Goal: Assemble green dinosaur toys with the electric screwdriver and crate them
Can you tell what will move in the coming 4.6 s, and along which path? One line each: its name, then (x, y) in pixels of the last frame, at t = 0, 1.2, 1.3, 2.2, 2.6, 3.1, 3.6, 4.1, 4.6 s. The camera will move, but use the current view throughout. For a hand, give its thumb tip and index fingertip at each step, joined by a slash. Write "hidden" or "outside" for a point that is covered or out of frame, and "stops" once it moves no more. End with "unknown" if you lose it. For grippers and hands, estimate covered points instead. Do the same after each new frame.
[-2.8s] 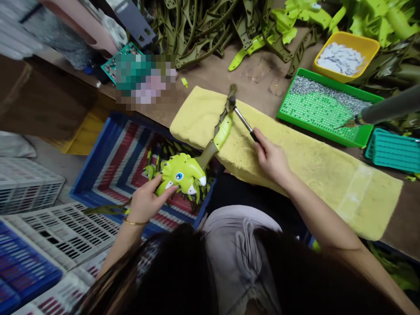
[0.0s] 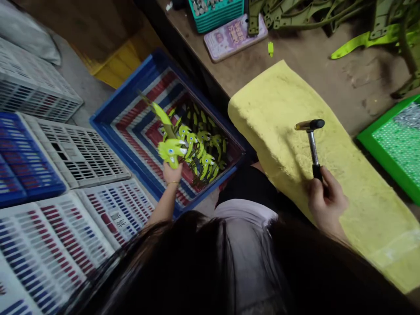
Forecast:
small hammer with black handle: (314, 153) (307, 130) stops
hollow lime-green dinosaur shell half: hidden hidden hidden (357, 308) outside (414, 223) (419, 219) (417, 219) (413, 214)
right hand: (312, 182)/(319, 171) (366, 254)/(359, 243) (398, 309)/(392, 296) outside/(351, 309) outside outside outside outside outside/(416, 220)

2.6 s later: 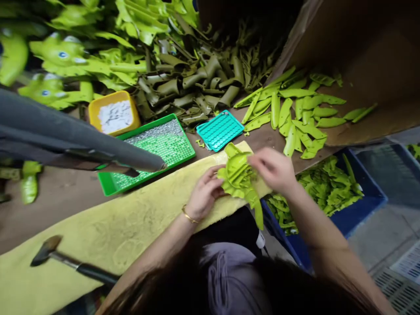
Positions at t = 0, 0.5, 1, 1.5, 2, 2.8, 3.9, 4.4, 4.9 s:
hollow lime-green dinosaur shell half: (240, 177) (200, 173) (195, 173) (195, 172) (193, 172) (199, 194) (191, 189) (193, 191) (196, 189)
long olive-green openwork bow limb: hidden hidden hidden hidden hidden hidden hidden (41, 242) (133, 217)
left hand: (226, 178)/(226, 168) (182, 182)/(181, 175) (179, 184)/(177, 179) (179, 183)/(179, 179) (181, 184)/(178, 180) (191, 178)/(191, 166) (53, 161)/(60, 144) (140, 220)/(135, 188) (189, 201)/(185, 183)
right hand: (247, 158)/(244, 160) (223, 118)/(223, 117) (215, 125)/(215, 121) (217, 132)/(219, 129) (205, 168)/(204, 163) (217, 182)/(213, 178) (203, 195)/(199, 194) (202, 196)/(198, 192) (195, 191)/(191, 183)

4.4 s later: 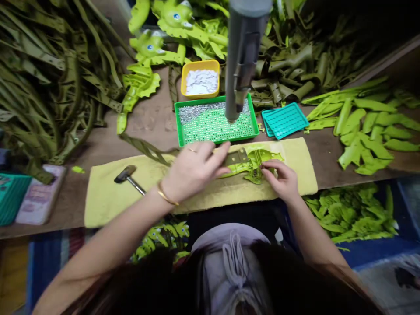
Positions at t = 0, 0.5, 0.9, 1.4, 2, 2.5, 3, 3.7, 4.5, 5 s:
hollow lime-green dinosaur shell half: (256, 163) (251, 164) (247, 162) (248, 164) (249, 164) (256, 162) stops
long olive-green openwork bow limb: (164, 156) (195, 169) (196, 164) (202, 163) (206, 165) (205, 164) (202, 165) stops
left hand: (224, 168)/(223, 142) (241, 173)/(239, 156) (239, 170)/(243, 157) (200, 166)/(199, 167) (256, 189)/(254, 183) (249, 171)/(249, 168) (250, 178)/(250, 172) (256, 174)/(251, 176) stops
right hand: (262, 170)/(260, 165) (254, 164)/(250, 157) (251, 165)/(247, 158) (254, 165)/(250, 157) (252, 166)/(248, 158) (252, 176)/(250, 174) (255, 175)/(252, 173) (264, 173)/(264, 170) (259, 182)/(259, 180) (260, 177)/(258, 177)

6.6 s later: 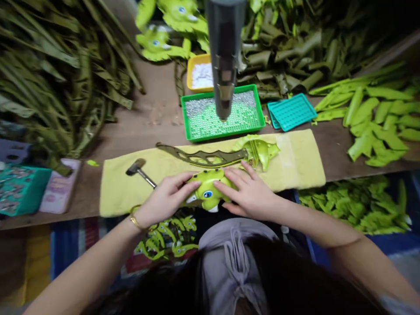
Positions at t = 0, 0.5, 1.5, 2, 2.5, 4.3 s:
hollow lime-green dinosaur shell half: (257, 152) hidden hidden hidden (250, 156) hidden
long olive-green openwork bow limb: (201, 157) (201, 157) (192, 153) (192, 147) (171, 164) (173, 165)
lime-green dinosaur shell half with blue eye: (207, 190) (251, 159) (249, 152) (254, 152) (251, 149) (248, 165)
left hand: (203, 184)/(202, 187) (183, 170)/(172, 166) (213, 157)/(213, 158) (204, 161)/(190, 156) (221, 164)/(221, 153) (256, 167)/(247, 153)
right hand: (226, 204)/(215, 184) (269, 168)/(263, 145) (262, 164)/(258, 140) (276, 140)/(279, 153) (277, 157)/(273, 143) unknown

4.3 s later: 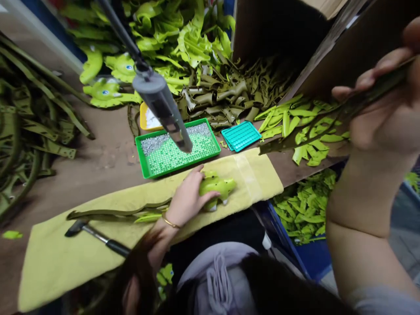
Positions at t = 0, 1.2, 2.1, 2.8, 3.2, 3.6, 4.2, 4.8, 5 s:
long olive-green openwork bow limb: (121, 214) (138, 209) (120, 201) (119, 204) (115, 208) (125, 215) (146, 205) (140, 207) (114, 217)
lime-green dinosaur shell half with blue eye: (213, 188) (217, 184) (213, 177) (210, 179) (210, 178) (218, 170) (222, 179) (219, 188) (209, 195)
long olive-green openwork bow limb: hidden (289, 134) (260, 129) (260, 130) (256, 127) (257, 115) (285, 125) (281, 119) (256, 117)
short olive-green grip cover: hidden hidden hidden hidden (271, 120) (237, 163) (243, 172) (236, 176) (223, 170)
left hand: (217, 190)/(206, 179) (223, 193)/(217, 170) (217, 185)/(215, 173) (217, 188)/(215, 174) (217, 183)/(215, 170) (229, 174)/(223, 162) (231, 189)/(225, 170) (235, 191)/(223, 173) (230, 182)/(223, 173)

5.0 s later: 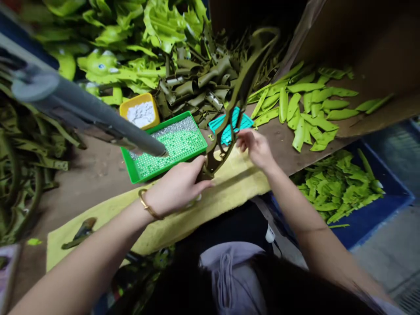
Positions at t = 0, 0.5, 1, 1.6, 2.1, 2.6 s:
long olive-green openwork bow limb: (75, 242) (102, 217) (88, 223) (86, 222) hidden hidden
lime-green dinosaur shell half with blue eye: (192, 200) (175, 191) (167, 195) (160, 197) (162, 203) (162, 203)
long olive-green openwork bow limb: (236, 103) (232, 129) (224, 121) (207, 134) (203, 138) (205, 144)
left hand: (214, 183)/(207, 174) (218, 170)/(213, 172) (209, 163)/(204, 168) (198, 171)/(194, 168) (195, 175)/(188, 172) (196, 176)/(190, 171)
right hand: (243, 137)/(234, 147) (264, 103)/(269, 98) (267, 96)/(262, 92) (287, 94)/(289, 98) (304, 126)/(313, 127) (316, 116)/(315, 114)

